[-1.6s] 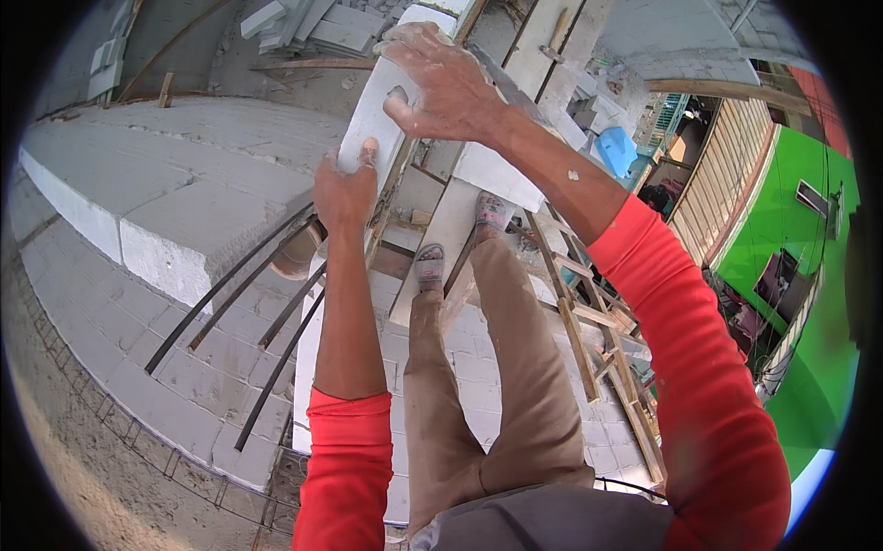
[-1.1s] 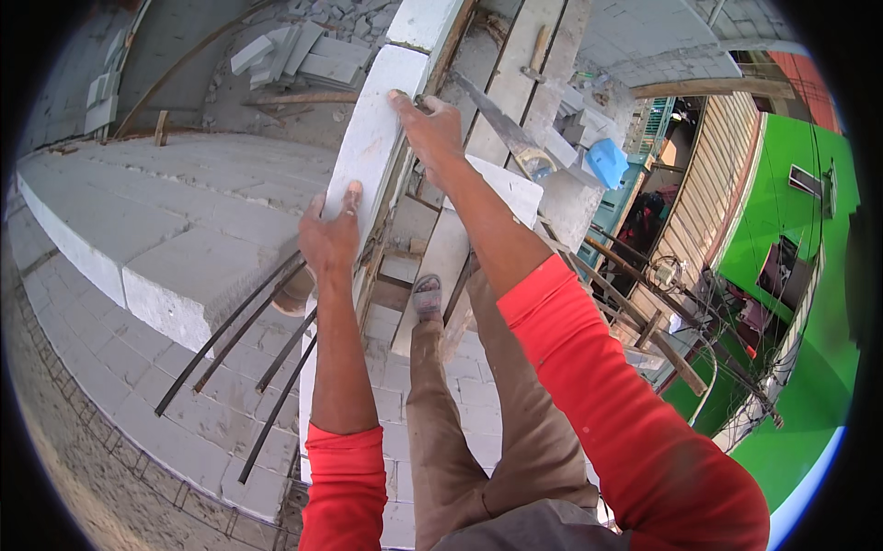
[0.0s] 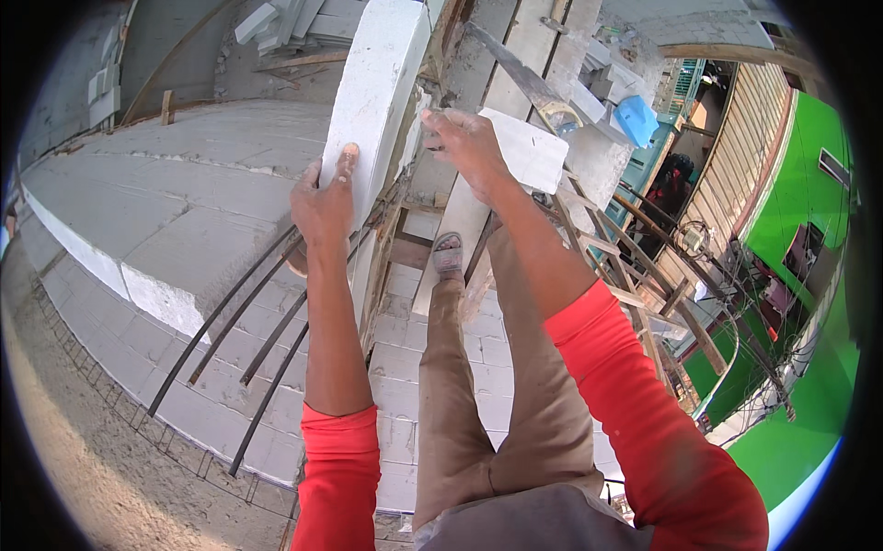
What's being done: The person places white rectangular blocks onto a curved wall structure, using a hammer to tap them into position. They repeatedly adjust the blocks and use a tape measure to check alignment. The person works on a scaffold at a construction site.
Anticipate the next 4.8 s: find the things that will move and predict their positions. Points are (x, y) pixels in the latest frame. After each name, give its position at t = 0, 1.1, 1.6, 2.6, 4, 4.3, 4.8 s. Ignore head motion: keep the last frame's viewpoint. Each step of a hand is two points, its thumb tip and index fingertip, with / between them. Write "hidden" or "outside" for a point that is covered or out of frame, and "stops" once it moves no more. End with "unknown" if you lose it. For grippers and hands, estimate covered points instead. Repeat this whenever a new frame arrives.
left hand: (350, 154)/(325, 166) (353, 153)/(335, 162) (367, 151)/(343, 163) (382, 141)/(364, 150) (362, 154)/(339, 163) stops
right hand: (425, 119)/(430, 126) (461, 216)/(470, 208) (430, 110)/(337, 92) (434, 87)/(371, 83) (505, 272)/(509, 245) (501, 318)/(506, 299) (493, 288)/(502, 278)

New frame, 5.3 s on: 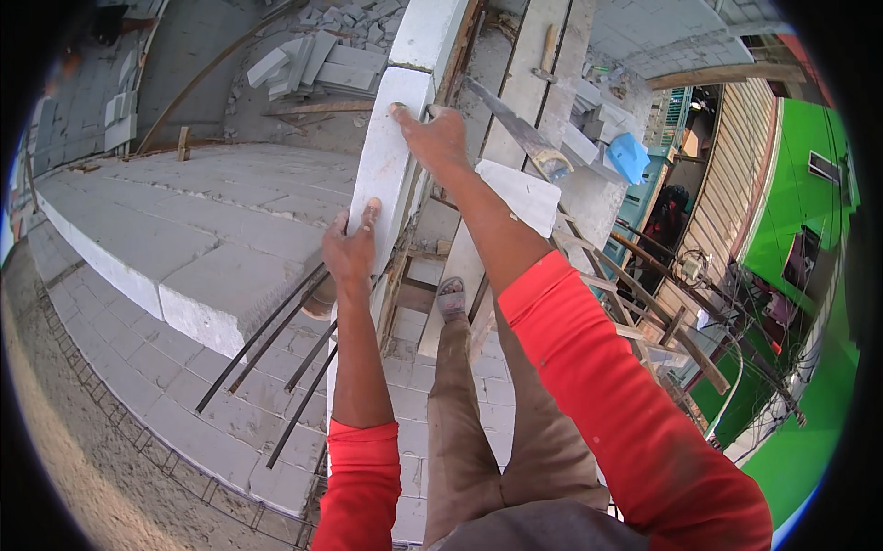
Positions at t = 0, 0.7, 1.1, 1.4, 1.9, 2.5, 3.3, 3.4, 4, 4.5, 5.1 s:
left hand: (372, 204)/(357, 211) (382, 168)/(359, 173) (373, 175)/(352, 182) (373, 175)/(353, 183) (376, 175)/(356, 177) (384, 168)/(362, 168) stops
right hand: (391, 112)/(422, 125) (393, 115)/(420, 126) (533, 286)/(540, 286) (564, 319)/(570, 322) (501, 294)/(506, 297) (415, 207)/(412, 209) (406, 205)/(400, 203) (405, 204)/(400, 204) (433, 235)/(430, 239) (516, 346)/(523, 331) (531, 364)/(545, 350)

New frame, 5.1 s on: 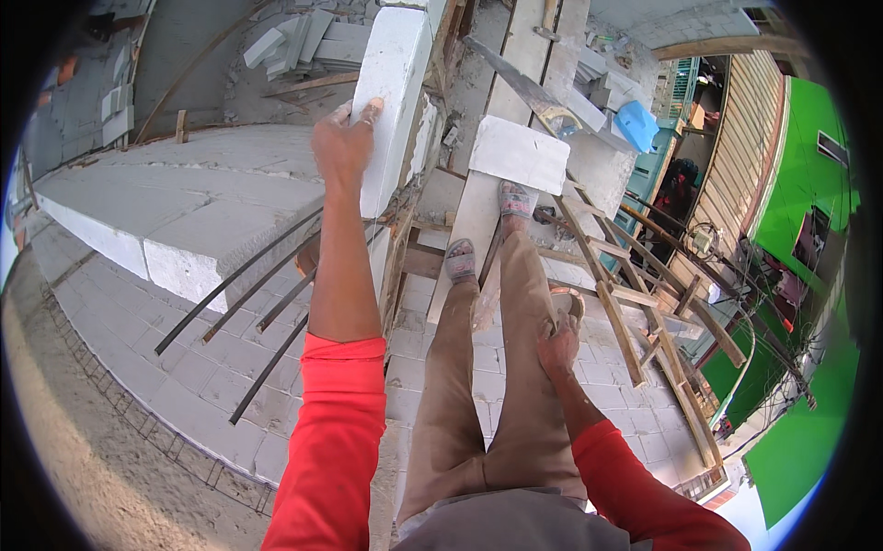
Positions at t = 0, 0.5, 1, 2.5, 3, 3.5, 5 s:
large white rectangular block: (392, 105) (390, 103) (388, 92) (387, 103) (390, 99) (386, 100) (377, 116)
left hand: (377, 106)/(353, 108) (374, 111)/(345, 114) (376, 108)/(350, 112) (371, 110)/(349, 112) (373, 98)/(351, 100) (383, 51)/(368, 55) (333, 194)/(341, 205)
right hand: (546, 325)/(561, 310) (514, 262)/(521, 248) (425, 44)/(429, 37) (447, 82)/(450, 94) (502, 261)/(501, 266) (405, 63)/(430, 68) (397, 40)/(412, 50)

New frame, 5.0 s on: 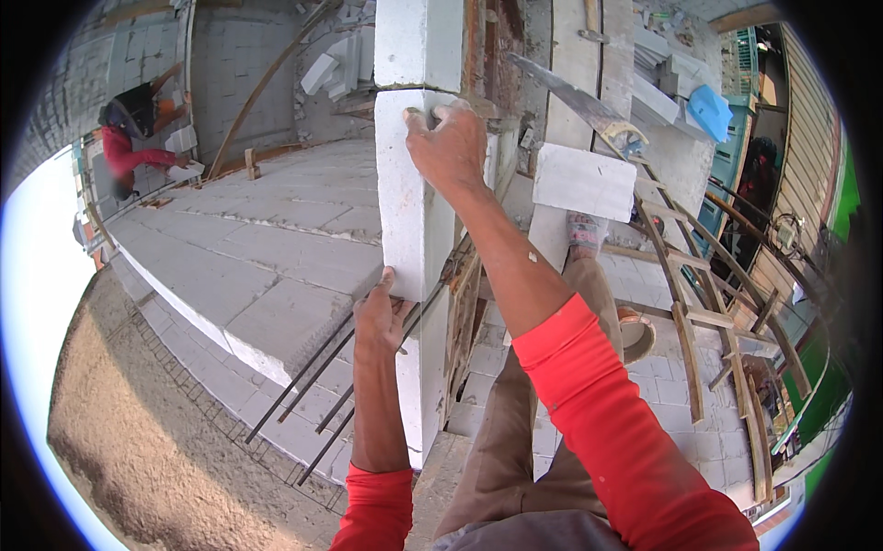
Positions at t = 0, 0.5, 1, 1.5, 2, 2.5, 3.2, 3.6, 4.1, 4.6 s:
large white rectangular block: (414, 196) (416, 195) (414, 194) (413, 190) (422, 186) (421, 185) (422, 178) (420, 181) (418, 181) (400, 202)
left hand: (386, 270)/(397, 273) (388, 270)/(398, 274) (385, 270)/(396, 276) (386, 271)/(396, 274) (390, 265)/(396, 272) (390, 261)/(391, 276) (394, 261)/(394, 274) (389, 261)/(391, 271) (386, 261)/(389, 269) (371, 273)/(370, 286)
right hand: (412, 119)/(435, 119) (415, 116)/(439, 116) (410, 118)/(432, 126) (480, 256)/(493, 247) (502, 311)/(506, 308) (513, 322)/(516, 319) (559, 354)/(562, 355) (559, 353)/(562, 356) (558, 349)/(561, 350) (552, 236)/(551, 222)

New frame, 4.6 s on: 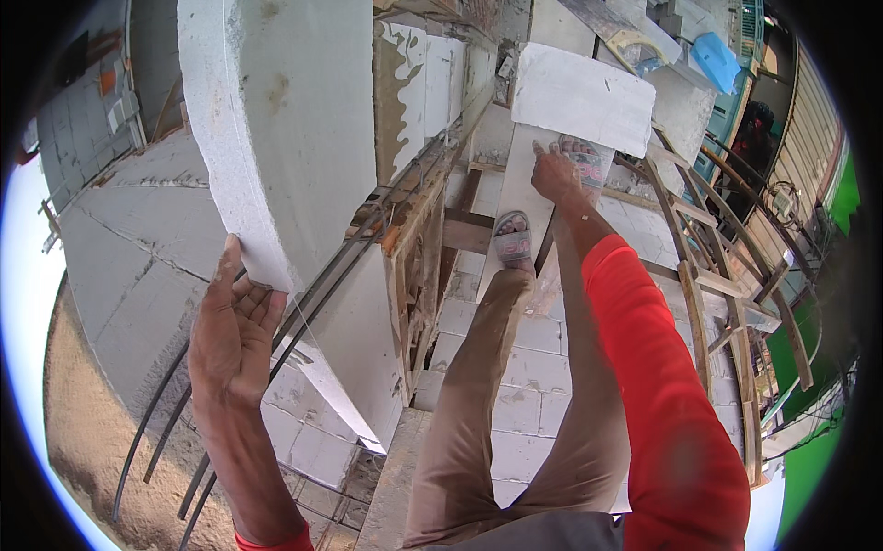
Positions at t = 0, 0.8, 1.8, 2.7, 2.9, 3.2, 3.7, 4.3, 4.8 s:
large white rectangular block: (276, 124) (259, 153) (274, 129) (275, 104) (276, 104) (272, 105) (275, 106) (283, 96) (284, 104)
small gray stone chip: hidden (540, 137) (386, 178) (384, 181) (386, 182) (383, 179) (381, 173) (423, 182) (384, 172)
left hand: (226, 251)/(250, 264) (219, 255)/(246, 270) (231, 244)/(256, 255) (229, 250)/(254, 252) (228, 249)/(254, 254) (228, 248)/(255, 253) (229, 247)/(255, 254) (235, 238)/(266, 248) (236, 241)/(265, 252)
right hand: (538, 169)/(536, 149) (531, 147)/(535, 146) (395, 184)/(392, 173) (393, 192)/(387, 180) (396, 193)/(389, 180) (392, 189)/(387, 178) (391, 189)/(380, 171) (423, 192)/(420, 173) (404, 191)/(394, 177)

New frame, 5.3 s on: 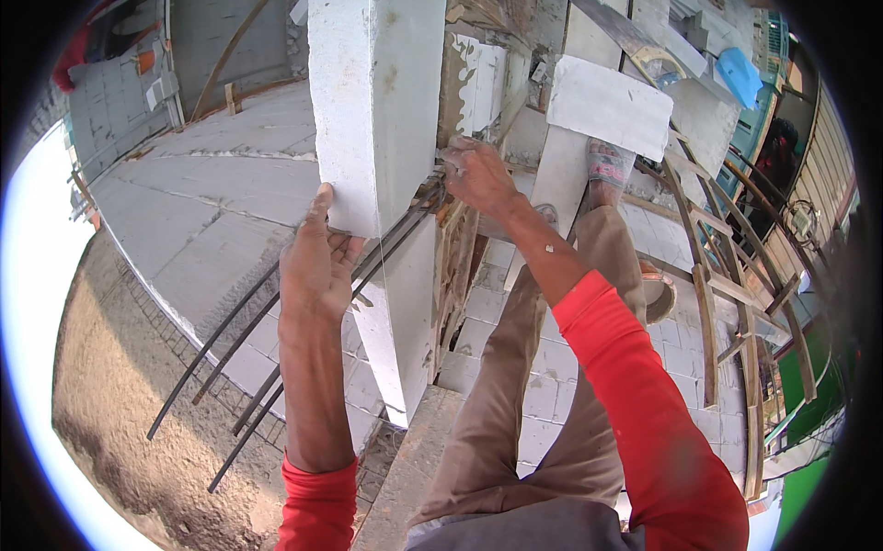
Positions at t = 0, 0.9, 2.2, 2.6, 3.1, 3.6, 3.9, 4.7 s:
large white rectangular block: (373, 94) (380, 73) (371, 85) (382, 75) stops
left hand: (324, 189)/(338, 203) (332, 189)/(345, 200) (345, 179)/(363, 176) (343, 179)/(355, 170) (351, 182)/(366, 170) (349, 184)/(364, 173) (347, 189)/(363, 176) (348, 175)/(359, 161)
right hand: (453, 173)/(444, 150) (468, 132)/(470, 114) outside outside outside outside outside (585, 234)/(583, 225)

